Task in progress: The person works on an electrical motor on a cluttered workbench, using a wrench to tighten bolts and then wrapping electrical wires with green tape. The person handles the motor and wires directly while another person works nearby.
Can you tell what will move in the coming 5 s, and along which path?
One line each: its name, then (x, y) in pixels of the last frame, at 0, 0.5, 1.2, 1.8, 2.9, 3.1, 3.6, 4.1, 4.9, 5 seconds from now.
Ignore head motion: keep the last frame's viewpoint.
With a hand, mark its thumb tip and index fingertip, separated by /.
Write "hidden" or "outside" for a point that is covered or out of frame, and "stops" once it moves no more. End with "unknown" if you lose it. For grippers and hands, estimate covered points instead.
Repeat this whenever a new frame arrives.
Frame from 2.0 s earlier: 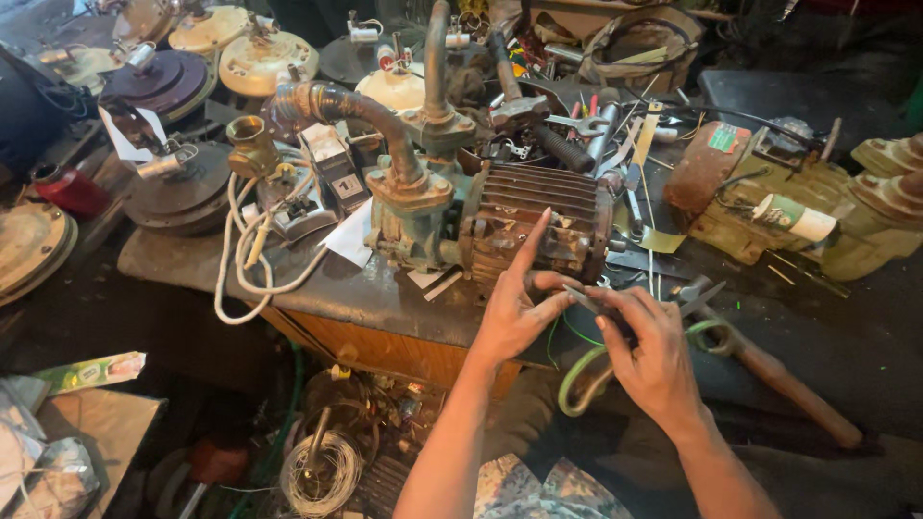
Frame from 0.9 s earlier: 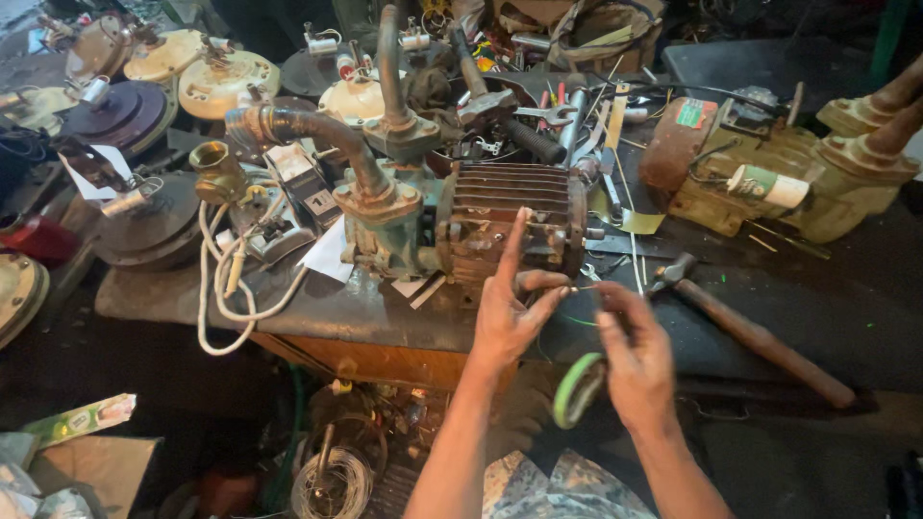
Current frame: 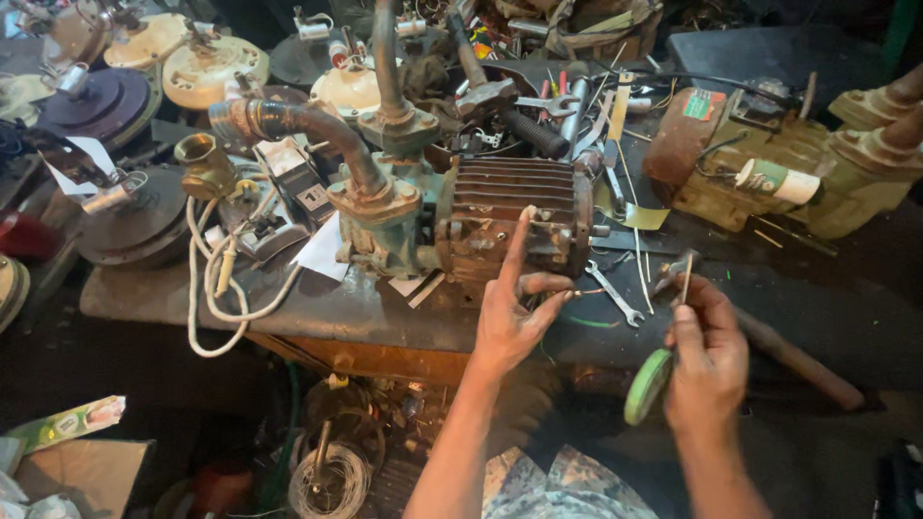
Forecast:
green-handled scissors: (668, 340) (605, 363) (722, 287) (619, 254) (677, 261) (616, 278) (723, 325) (681, 356) (727, 310) (705, 321)
white and green motor lead wires: (568, 298) (569, 294) (561, 302) (553, 302) (558, 297) (550, 303) (557, 298) (558, 306) (564, 304) (565, 305)
right hand: (677, 310)/(678, 278) (610, 321)/(604, 291) (687, 311)/(675, 261) (595, 306)/(577, 256) (626, 298)/(698, 229) (579, 313)/(633, 240) (657, 371)/(703, 330) (667, 325)/(642, 303) (658, 325)/(652, 310) (661, 325)/(653, 304)

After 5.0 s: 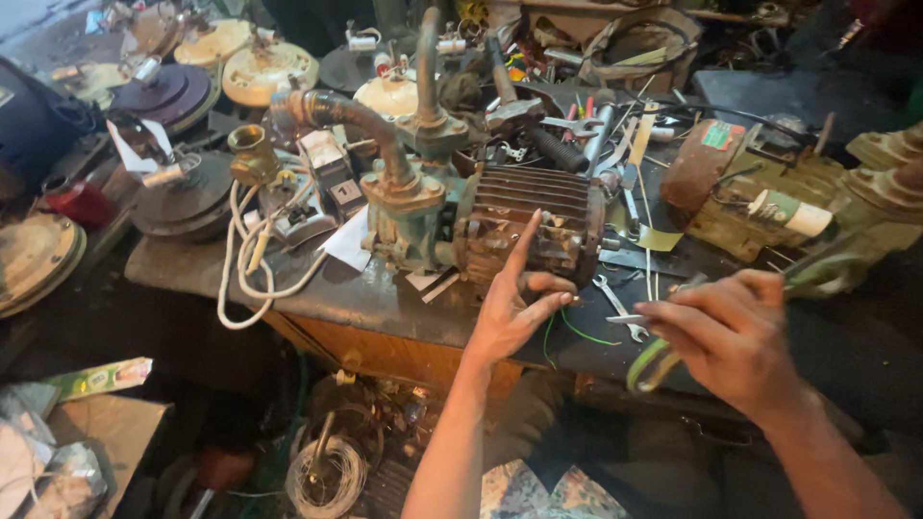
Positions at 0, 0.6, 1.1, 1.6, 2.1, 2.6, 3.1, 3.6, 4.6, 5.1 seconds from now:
green-handled scissors: (695, 326) (617, 346) (676, 384) (613, 369) (686, 451) (665, 477) (600, 418) (557, 395) (592, 389) (637, 378)
white and green motor lead wires: (565, 304) (565, 303) (567, 300) (567, 301) (552, 311) (537, 303) stops
left hand: (567, 299)/(530, 213) (566, 296)/(527, 215) (568, 295)/(525, 214) (569, 296)/(523, 214) (568, 300)/(530, 232) (497, 310)/(456, 269) (512, 323)/(472, 288) (515, 329)/(488, 300) (519, 329)/(487, 298) (510, 312)/(471, 282)
right hand: (653, 328)/(647, 305) (590, 317)/(587, 292) (694, 318)/(695, 299) (602, 318)/(601, 291) (692, 409)/(691, 377) (663, 463)/(662, 430) (589, 398)/(578, 357) (548, 364)/(538, 330) (582, 362)/(573, 328) (607, 337)/(594, 325)

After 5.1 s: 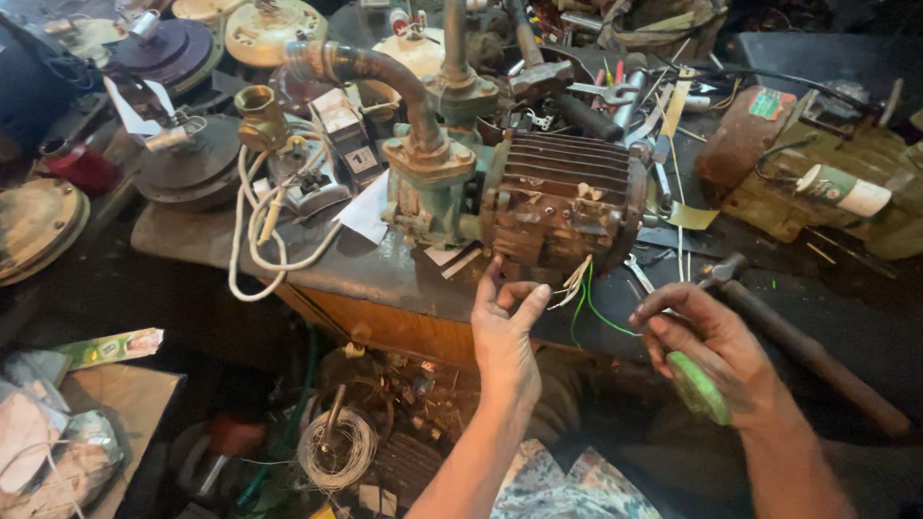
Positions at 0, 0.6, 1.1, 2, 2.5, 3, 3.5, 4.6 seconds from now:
green-handled scissors: (685, 368) (693, 273) (712, 283) (651, 402) (597, 377) (575, 387) (650, 429) (650, 503)
white and green motor lead wires: (577, 283) (571, 291) (602, 271) (568, 280) (571, 285) (574, 284) (579, 281) (577, 289)
left hand: (546, 293)/(501, 260) (550, 270)/(492, 227) (608, 260)/(549, 189) (543, 288)/(505, 235) (537, 306)/(501, 268) (541, 310)/(509, 278) (513, 313)/(477, 277) (562, 303)/(504, 254)
right hand: (653, 323)/(638, 310) (603, 299)/(572, 266) (633, 266)/(620, 240) (650, 361)/(638, 330) (575, 341)/(572, 307) (571, 351)/(564, 319) (638, 399)/(626, 362) (639, 479)/(633, 452)

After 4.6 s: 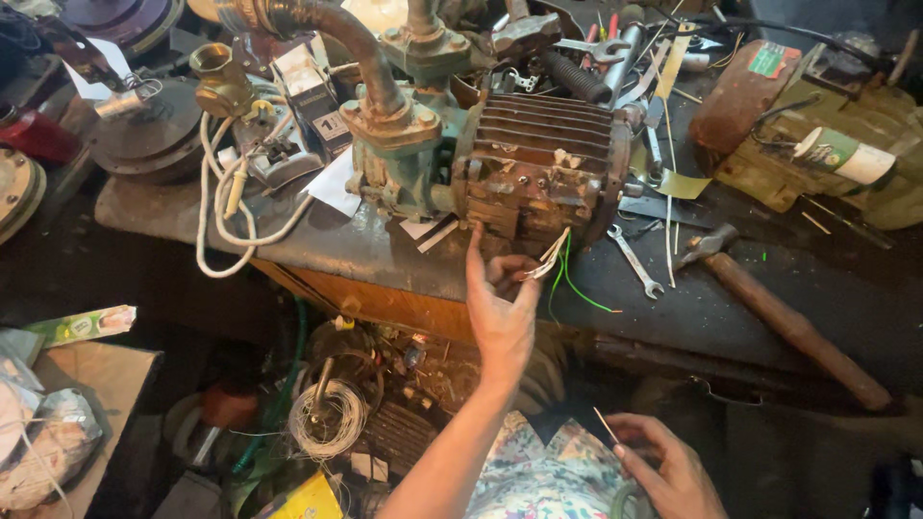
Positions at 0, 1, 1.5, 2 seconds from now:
left hand: (537, 274)/(477, 224) (530, 273)/(459, 225) (539, 265)/(504, 201) (564, 278)/(505, 217)
right hand: (616, 446)/(612, 419) (638, 464)/(628, 448) (641, 461)/(636, 452) (654, 497)/(631, 455)

